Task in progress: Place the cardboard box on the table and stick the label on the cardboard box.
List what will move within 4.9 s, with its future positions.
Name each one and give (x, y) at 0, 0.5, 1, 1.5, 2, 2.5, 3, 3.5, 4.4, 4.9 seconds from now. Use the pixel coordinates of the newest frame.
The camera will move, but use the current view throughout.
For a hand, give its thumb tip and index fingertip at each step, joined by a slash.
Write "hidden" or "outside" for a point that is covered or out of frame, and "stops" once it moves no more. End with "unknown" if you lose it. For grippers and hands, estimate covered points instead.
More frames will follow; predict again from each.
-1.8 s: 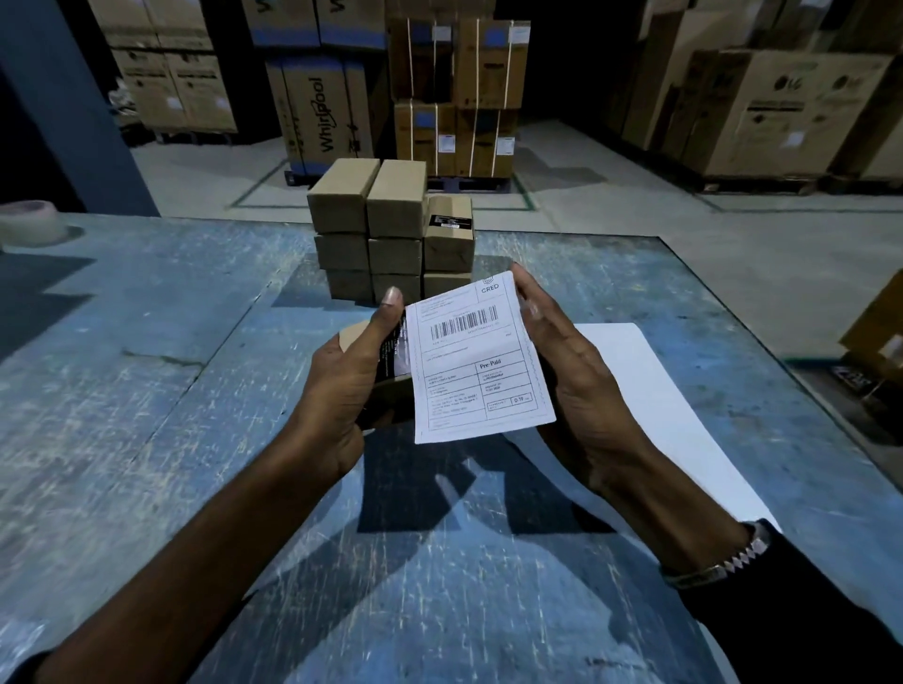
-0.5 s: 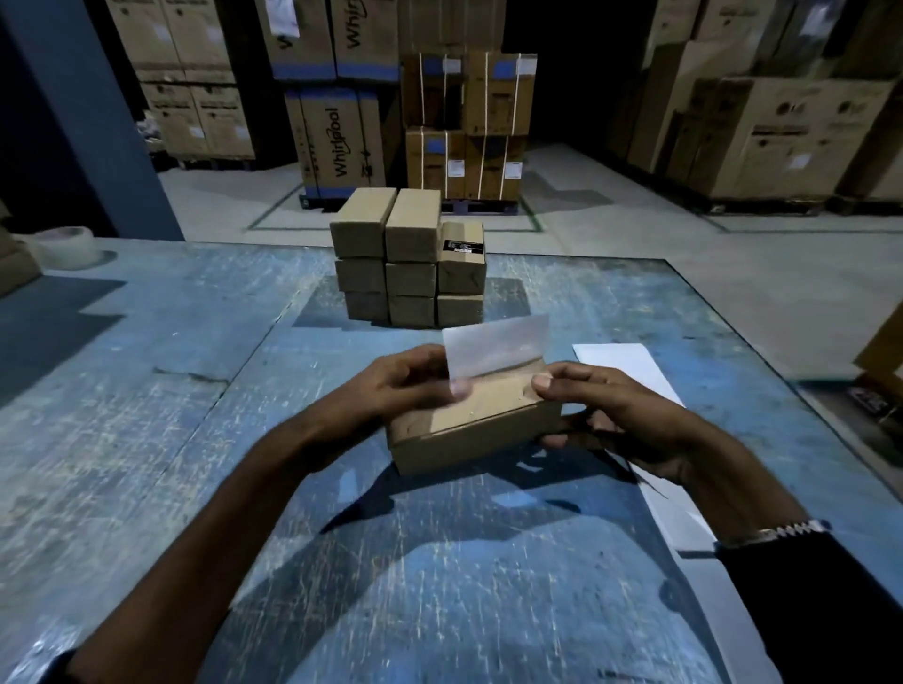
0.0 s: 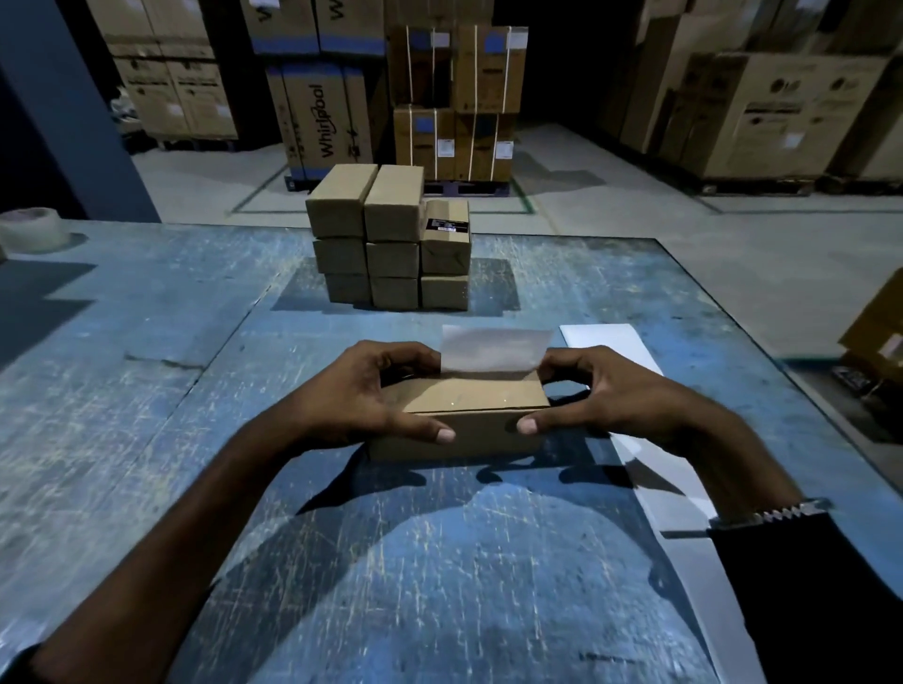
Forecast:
small cardboard box with black sticker: (459, 413) (458, 421) (454, 422) (456, 421) (454, 416) (453, 422) (456, 420) (458, 415) (465, 413) (476, 334)
white shipping label: (494, 350) (495, 382) (492, 390) (488, 389) (493, 385) (485, 392) (494, 388) (493, 386) (494, 388) (489, 314)
left hand: (445, 434)/(449, 383) (443, 425)/(453, 368) (433, 427)/(447, 381) (437, 417)/(443, 372) (429, 424)/(445, 372) (465, 399)/(458, 366) (451, 410)/(455, 367) (451, 413)/(455, 363) (447, 421)/(456, 365) (493, 397)/(449, 323)
right hand: (524, 424)/(518, 395) (521, 425)/(505, 364) (532, 428)/(507, 377) (498, 430)/(471, 365) (508, 337)/(492, 331) (486, 384)/(478, 362) (503, 422)/(485, 359) (513, 429)/(490, 363) (502, 442)/(481, 369) (514, 317)/(506, 302)

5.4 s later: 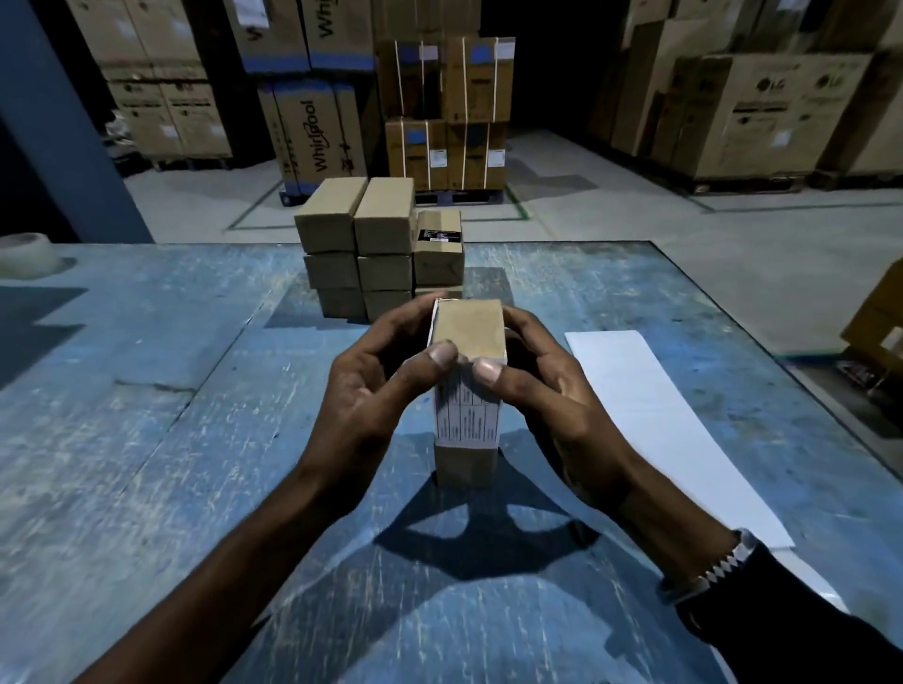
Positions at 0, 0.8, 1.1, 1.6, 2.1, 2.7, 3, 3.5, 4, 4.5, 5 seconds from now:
small cardboard box with black sticker: (467, 391) (473, 397) (471, 404) (469, 407) (471, 420) (465, 439) (448, 443) (452, 442) (451, 440) (454, 439) (430, 418)
white shipping label: (467, 406) (463, 408) (472, 412) (470, 424) (473, 427) (492, 430) (455, 440) (485, 428) (480, 428) (476, 429) (449, 398)
left hand: (438, 346)/(442, 295) (447, 347)/(446, 313) (428, 317)/(444, 325) (425, 345)/(463, 327) (479, 341)/(471, 308) (458, 481)/(467, 391) (437, 481)/(439, 405) (444, 488)/(436, 408) (436, 491)/(410, 418) (437, 490)/(415, 414) (455, 447)/(451, 366)
right hand: (480, 366)/(469, 312) (485, 338)/(461, 317) (515, 325)/(459, 330) (510, 331)/(445, 334) (499, 334)/(450, 358) (575, 288)/(536, 295) (456, 399)/(452, 364) (512, 343)/(513, 336) (525, 384)/(523, 352) (506, 379)/(513, 398) (488, 370)/(492, 369)

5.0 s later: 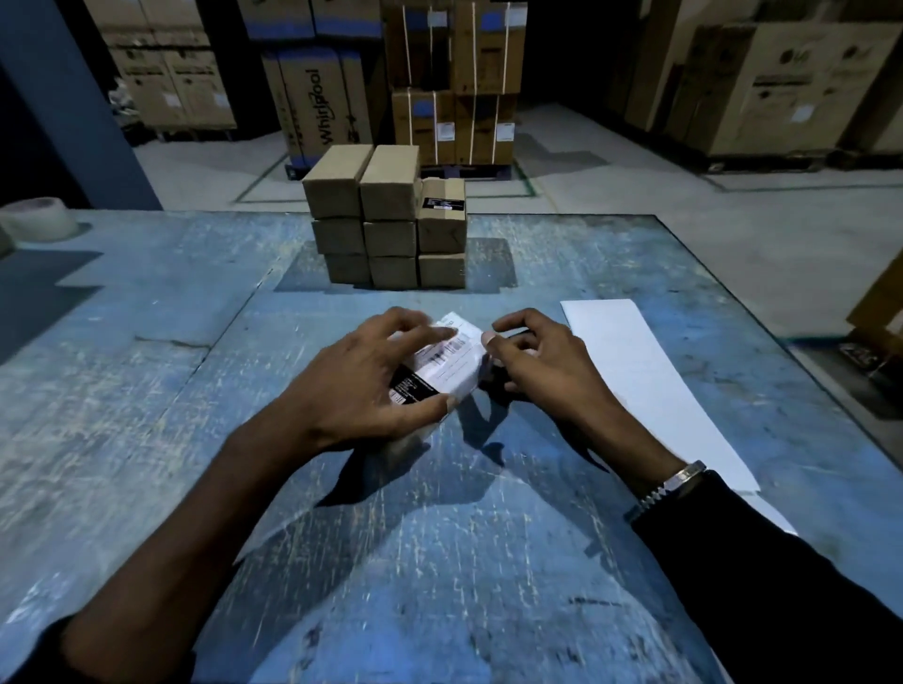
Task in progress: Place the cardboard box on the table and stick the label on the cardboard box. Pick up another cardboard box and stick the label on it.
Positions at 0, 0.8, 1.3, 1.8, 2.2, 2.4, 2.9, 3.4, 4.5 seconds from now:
small cardboard box with black sticker: (430, 371) (206, 405) (190, 415) stops
white shipping label: (449, 355) (228, 371) (217, 373) stops
small cardboard box with black sticker: (442, 216) (442, 216) (442, 216) (442, 213) (457, 210) (482, 225) (486, 339) (487, 394) (473, 415)
left hand: (452, 394)/(450, 324) (218, 450)/(208, 381) (415, 387)/(399, 355) (411, 389)/(401, 363) (411, 386)/(403, 364) (412, 386)/(404, 365) (367, 305)/(405, 304) (436, 391)/(434, 346) (479, 498)/(472, 363)
right hand: (485, 329)/(490, 329) (447, 383)/(454, 375) (460, 342)/(460, 368) (452, 177)/(480, 221) (474, 214)/(474, 233) (496, 222)/(494, 248) (547, 333)/(535, 350) (536, 366)/(524, 361) (518, 432)/(487, 340)

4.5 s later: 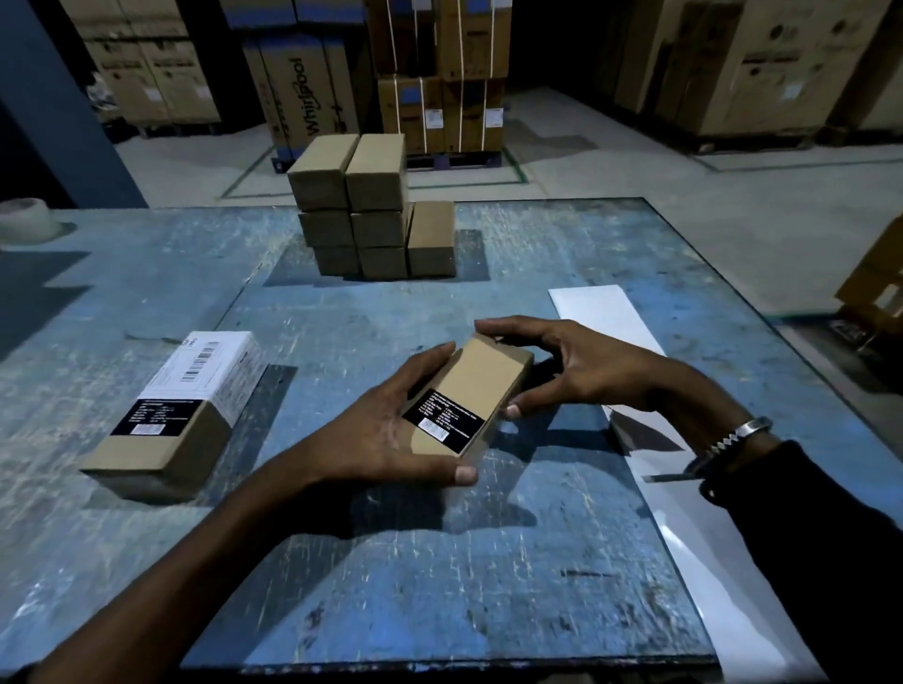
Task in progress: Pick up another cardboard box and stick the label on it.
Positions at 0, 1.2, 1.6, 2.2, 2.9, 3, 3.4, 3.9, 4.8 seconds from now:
small cardboard box with black sticker: (466, 401) (439, 432) stops
long white label backing strip: (663, 472) (710, 483) (701, 492) (649, 405) (643, 388) (641, 388) (649, 386) (683, 445) (687, 479)
white shipping label: hidden hidden (687, 488) (687, 488) (687, 488) (687, 488) (687, 488) (687, 488) (701, 559)
left hand: (472, 481)/(462, 349) (741, 616)/(698, 529) (710, 589)/(704, 558) (707, 539)/(689, 478) (725, 558)/(690, 479) (725, 554)/(686, 473) (713, 560)/(688, 479) (682, 670)/(682, 660) outside
right hand: (510, 416)/(477, 326) (702, 502)/(662, 432) (732, 309)/(721, 303) (642, 220)/(649, 224) (594, 238)/(601, 241) (594, 266)/(598, 255) (665, 447)/(646, 415) (695, 604)/(672, 550) outside/(700, 641)

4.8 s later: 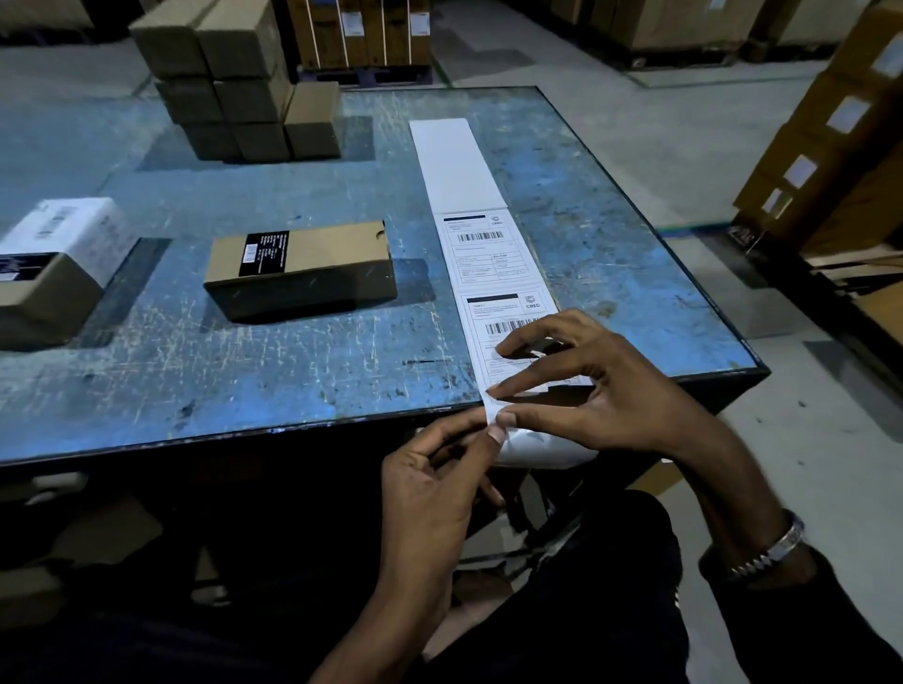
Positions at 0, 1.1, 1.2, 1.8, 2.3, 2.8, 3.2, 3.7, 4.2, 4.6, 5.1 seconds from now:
long white label backing strip: (488, 268) (489, 269) (489, 269) (486, 269) (482, 267) (489, 266) (498, 275) (500, 282) (503, 276) (502, 267) (502, 267)
white shipping label: (516, 346) (516, 343) (515, 342) (522, 340) (536, 325) (559, 297) (569, 297) (597, 272) (635, 239) (632, 212) (508, 243)
left hand: (492, 435)/(496, 420) (493, 426)/(477, 415) (506, 426)/(499, 414) (507, 389)/(506, 385) (515, 381)/(516, 375) (528, 359)/(500, 255) (554, 375)/(475, 242) (556, 381)/(484, 263) (560, 381)/(486, 261) (541, 319)/(495, 231) (389, 208)/(410, 245)
right hand: (504, 408)/(495, 385) (513, 384)/(513, 390) (515, 383)/(516, 389) (543, 314)/(548, 328) (555, 286)/(554, 297) (580, 250)/(580, 264) (596, 243)/(596, 257) (655, 217)/(656, 238) (698, 203)/(689, 210) (704, 161)/(666, 175) (528, 174)/(536, 198)

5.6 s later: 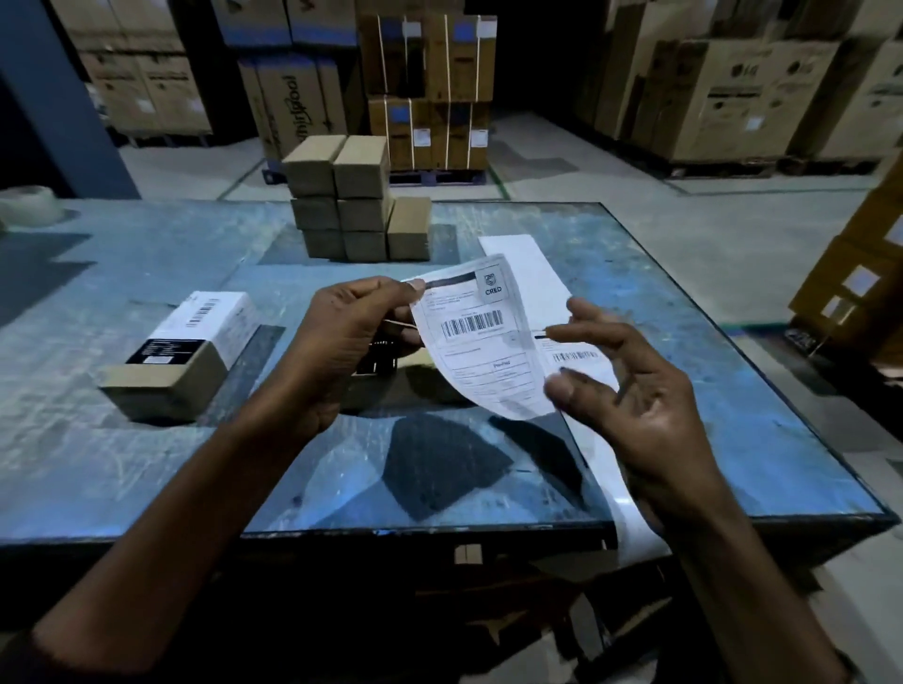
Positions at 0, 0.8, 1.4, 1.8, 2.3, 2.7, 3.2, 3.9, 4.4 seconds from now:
white shipping label: (484, 336) (457, 335) (449, 353) (449, 355) (447, 360) stops
left hand: (414, 288)/(421, 308) (409, 282)/(415, 304) (406, 307)/(405, 320) (406, 311)/(408, 324) (405, 316)/(409, 326) (404, 317)/(408, 327) (405, 321)/(409, 329) stops
right hand: (557, 391)/(552, 337) (496, 386)/(517, 361) (493, 390)/(511, 365) (495, 391)/(515, 372) (488, 395)/(508, 380) (491, 393)/(512, 377) (488, 395)/(510, 379) (498, 390)/(520, 374) (498, 391)/(518, 376)

